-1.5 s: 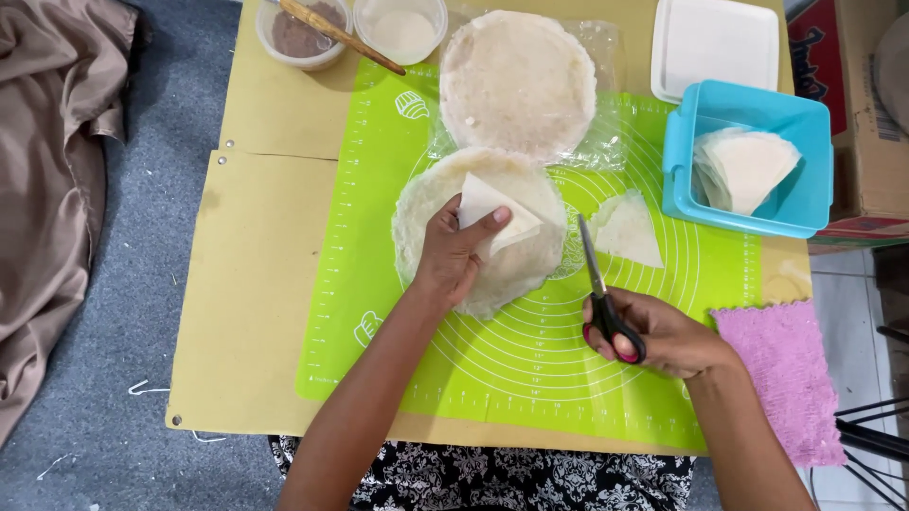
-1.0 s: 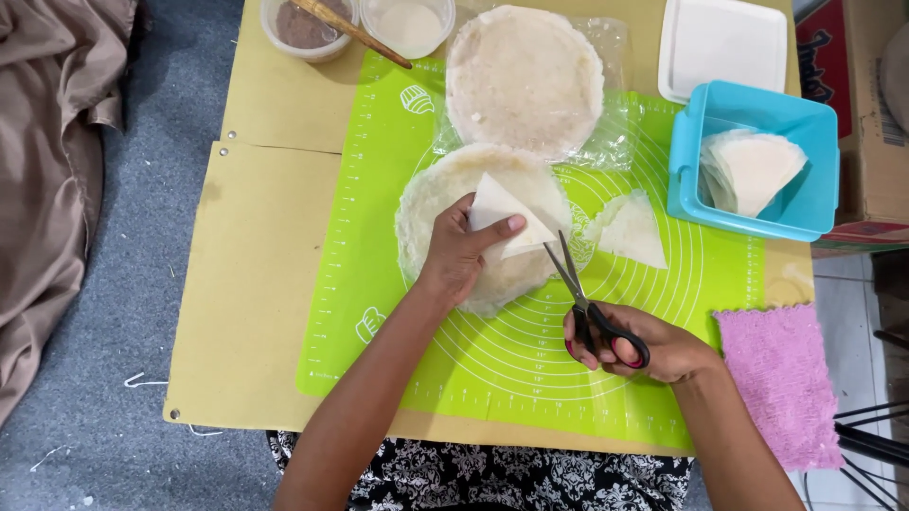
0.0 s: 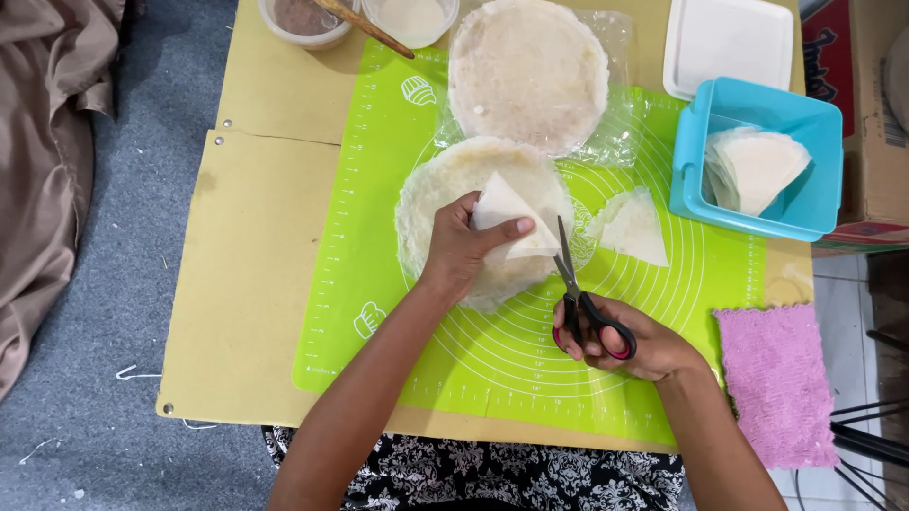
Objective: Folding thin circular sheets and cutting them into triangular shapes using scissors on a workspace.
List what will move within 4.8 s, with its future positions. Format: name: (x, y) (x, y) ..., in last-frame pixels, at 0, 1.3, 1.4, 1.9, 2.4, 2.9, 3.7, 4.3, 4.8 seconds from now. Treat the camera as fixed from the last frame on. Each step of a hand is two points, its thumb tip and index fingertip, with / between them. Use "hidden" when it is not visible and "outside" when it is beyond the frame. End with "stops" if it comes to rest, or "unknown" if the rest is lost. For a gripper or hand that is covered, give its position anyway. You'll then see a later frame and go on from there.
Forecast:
left hand: (533, 227)/(512, 207) (538, 233)/(521, 210) (541, 232)/(523, 210) (538, 232)/(522, 210) (540, 241)/(524, 214) (542, 243)/(526, 215) (546, 248)/(533, 220) (545, 249)/(534, 220) (545, 242)/(535, 213)
right hand: (607, 328)/(559, 329) (617, 316)/(556, 325) (618, 315)/(556, 325) (612, 318)/(557, 327) (633, 330)/(571, 344) (609, 334)/(551, 342) (642, 324)/(567, 338) (641, 317)/(570, 338) (623, 309)/(567, 332)

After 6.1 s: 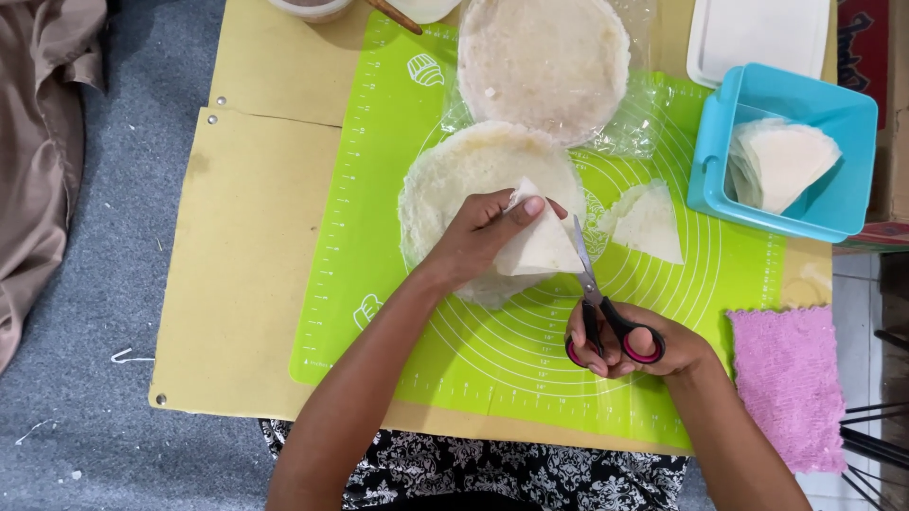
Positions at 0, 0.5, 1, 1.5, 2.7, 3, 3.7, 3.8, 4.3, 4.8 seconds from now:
folded triangular pastry wrapper: (540, 238) (539, 241) (540, 240) (542, 241) (552, 244) (550, 245) (557, 251) (560, 255) (564, 255) (569, 259)
left hand: (539, 202)/(556, 212) (556, 231)/(559, 219) (533, 220)/(528, 232) (534, 222)/(533, 235) (565, 273)/(570, 223) (564, 273)/(571, 231) (549, 240)/(550, 245) (557, 245)/(555, 251) stops
right hand: (656, 333)/(574, 345) (659, 336)/(580, 345) (665, 345)/(581, 352) (667, 342)/(575, 348) (656, 330)/(578, 335) (658, 325)/(579, 335) (666, 332)/(578, 341) (669, 330)/(578, 339) (656, 321)/(579, 330) (662, 318)/(581, 327)

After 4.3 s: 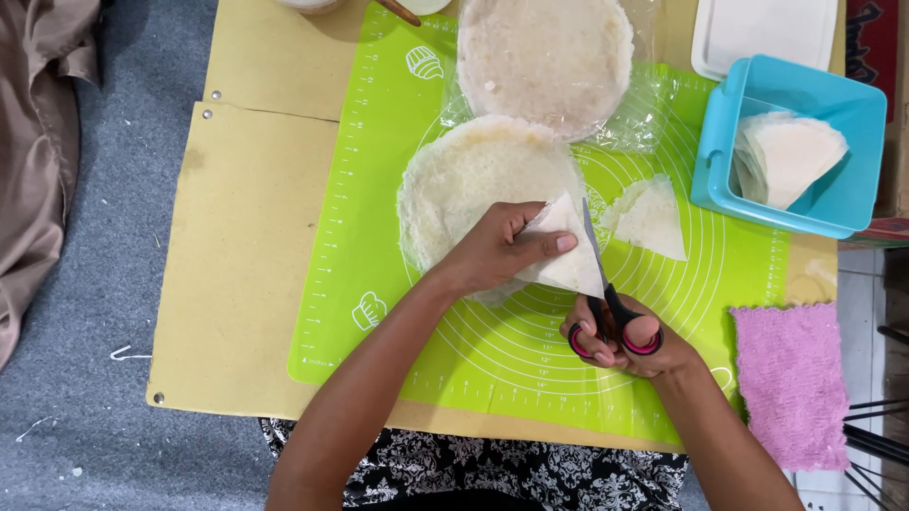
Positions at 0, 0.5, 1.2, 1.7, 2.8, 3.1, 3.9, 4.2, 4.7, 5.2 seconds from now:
black and pink scissors: (608, 292) (609, 291) (611, 295) (598, 297) (595, 312) stops
folded triangular pastry wrapper: (565, 253) (570, 256) (576, 274) (556, 225) (617, 232) (634, 230) (652, 242) (706, 232) (669, 226) (674, 231)
left hand: (561, 241)/(559, 247) (564, 246)/(562, 251) (576, 266)/(572, 274) (561, 212)/(556, 219) (624, 219)/(620, 218) (640, 213)/(625, 227) (665, 235)/(649, 248) (718, 220)/(693, 231) (663, 205)/(657, 191) (663, 214)/(671, 208)
right hand: (658, 320)/(580, 328) (665, 317)/(583, 326) (668, 329)/(596, 336) (596, 331)/(629, 324) (667, 295)/(653, 297) outside (585, 497)/(582, 492) (563, 502)/(555, 496) (617, 417)/(599, 413) (684, 236)/(714, 242)

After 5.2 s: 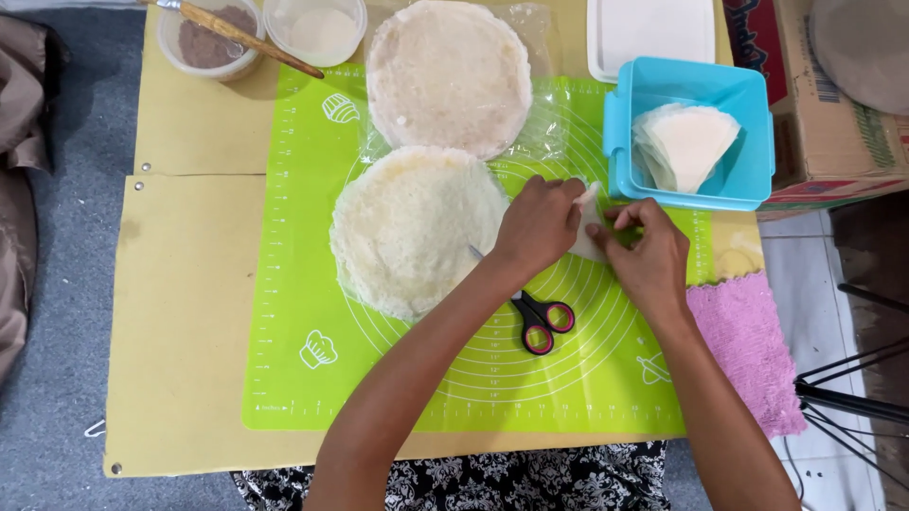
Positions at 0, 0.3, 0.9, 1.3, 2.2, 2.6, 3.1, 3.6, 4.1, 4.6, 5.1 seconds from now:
black and pink scissors: (530, 311) (530, 311) (530, 311) (530, 311) (530, 311) (530, 311) (500, 289) (526, 252) (525, 324) stops
folded triangular pastry wrapper: (587, 224) (586, 227) (580, 220) (602, 231) (709, 132) (685, 142) stops
thin triangular wrapper pieces: hidden hidden (583, 230) (593, 248) (692, 146) hidden hidden hidden hidden hidden hidden
thin round pastry wrapper: (418, 231) (418, 231) (418, 231) (418, 231) (418, 231) (418, 231) (422, 230) (422, 224) (430, 234) (438, 243) (446, 248)
left hand: (573, 209)/(580, 203) (566, 224)/(574, 184) (556, 232)/(551, 205) (570, 239)/(582, 219) (689, 173)/(703, 140) (608, 203)/(610, 191) (449, 304)/(449, 283) (447, 284)/(452, 279) (413, 279)/(425, 253) (418, 328)/(423, 287) (383, 260)/(375, 232)
right hand: (593, 227)/(620, 229) (596, 230)/(616, 228) (585, 251)/(608, 211) (596, 245)/(604, 212) (729, 143)/(766, 113) (662, 173)/(670, 173) (497, 302)/(498, 285) (532, 262)/(530, 245) (475, 266)/(459, 256) (486, 283)/(466, 278) (492, 298)/(467, 295)

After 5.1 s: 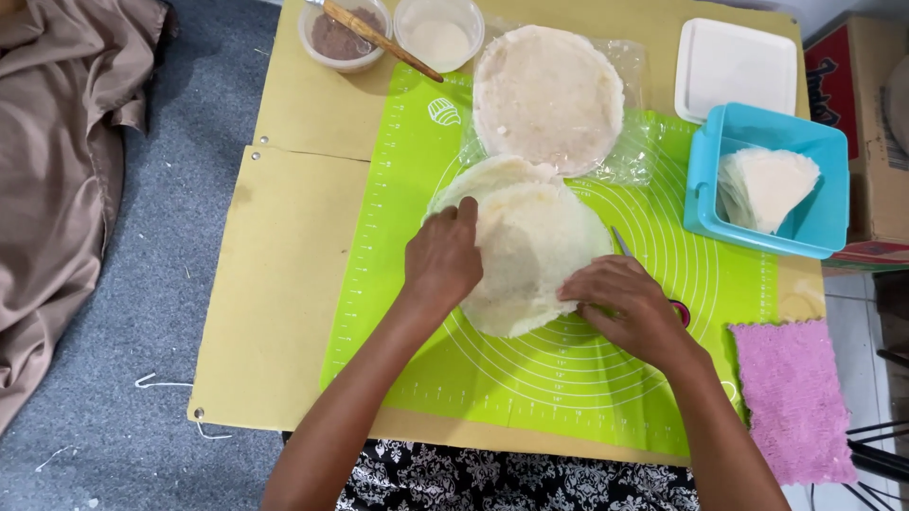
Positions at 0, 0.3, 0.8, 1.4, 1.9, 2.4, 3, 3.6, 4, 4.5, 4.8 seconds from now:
black and pink scissors: (628, 255) (628, 255) (628, 255) (628, 255) (628, 255) (628, 255) (628, 255) (628, 255) (628, 255) (628, 255) (662, 303)
thin round pastry wrapper: (525, 255) (539, 262) (542, 245) (549, 244) (546, 243) (544, 240) (544, 240) (559, 254) (567, 261) stops
left hand: (470, 258)/(468, 231) (523, 378)/(525, 287) (499, 259)/(496, 237) (505, 258)/(500, 239) (505, 259)/(491, 229) (529, 282)/(533, 273) (525, 281)/(534, 270) (546, 229)/(534, 203) (564, 262)/(558, 207) (606, 281)/(587, 242) (605, 275)/(585, 233)
right hand: (578, 305)/(558, 298) (597, 306)/(585, 289) (596, 241)/(598, 228) (604, 238)/(610, 228) (600, 237)/(610, 227) (565, 288)/(554, 273) (560, 283)/(559, 267) (615, 265)/(608, 246) (603, 276)/(604, 254) (633, 287)/(630, 273) (664, 345)/(674, 319)

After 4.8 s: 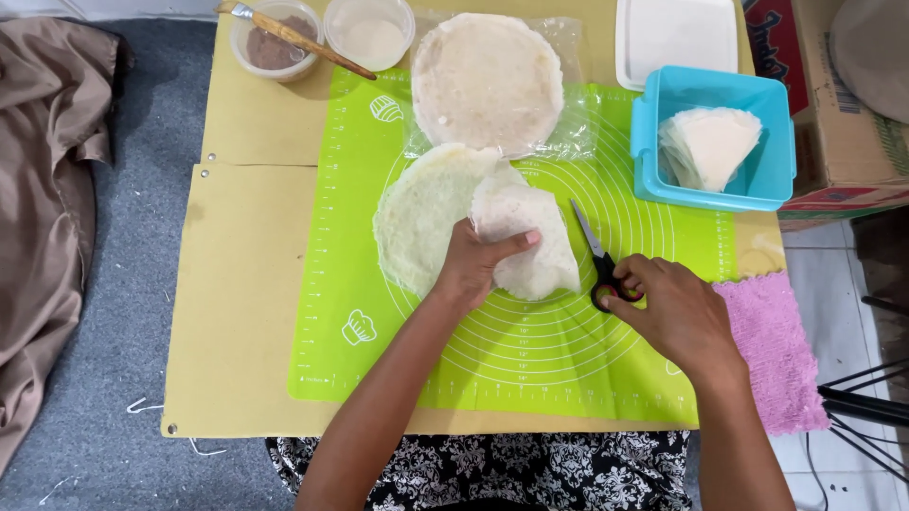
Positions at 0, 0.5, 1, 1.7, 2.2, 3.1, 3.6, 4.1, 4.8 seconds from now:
black and pink scissors: (604, 265) (620, 241) (597, 217) (591, 226) (596, 223) (594, 337) (594, 340) (583, 325) (570, 323)
thin round pastry wrapper: (524, 238) (518, 237) (516, 221) (512, 216) stops
left hand: (543, 244)/(525, 206) (534, 242)/(515, 203) (534, 227)/(510, 187) (541, 246)/(505, 203) (553, 266)/(510, 206) (549, 260)/(502, 202) (549, 257)/(497, 201) (550, 259)/(499, 201) (554, 267)/(486, 200)
right hand: (608, 306)/(618, 280) (598, 270)/(606, 239) (558, 250)/(576, 226) (563, 259)/(571, 243) (557, 260)/(566, 243) (648, 377)/(572, 393) (651, 380)/(576, 399) (636, 360)/(567, 378) (612, 357)/(549, 367)

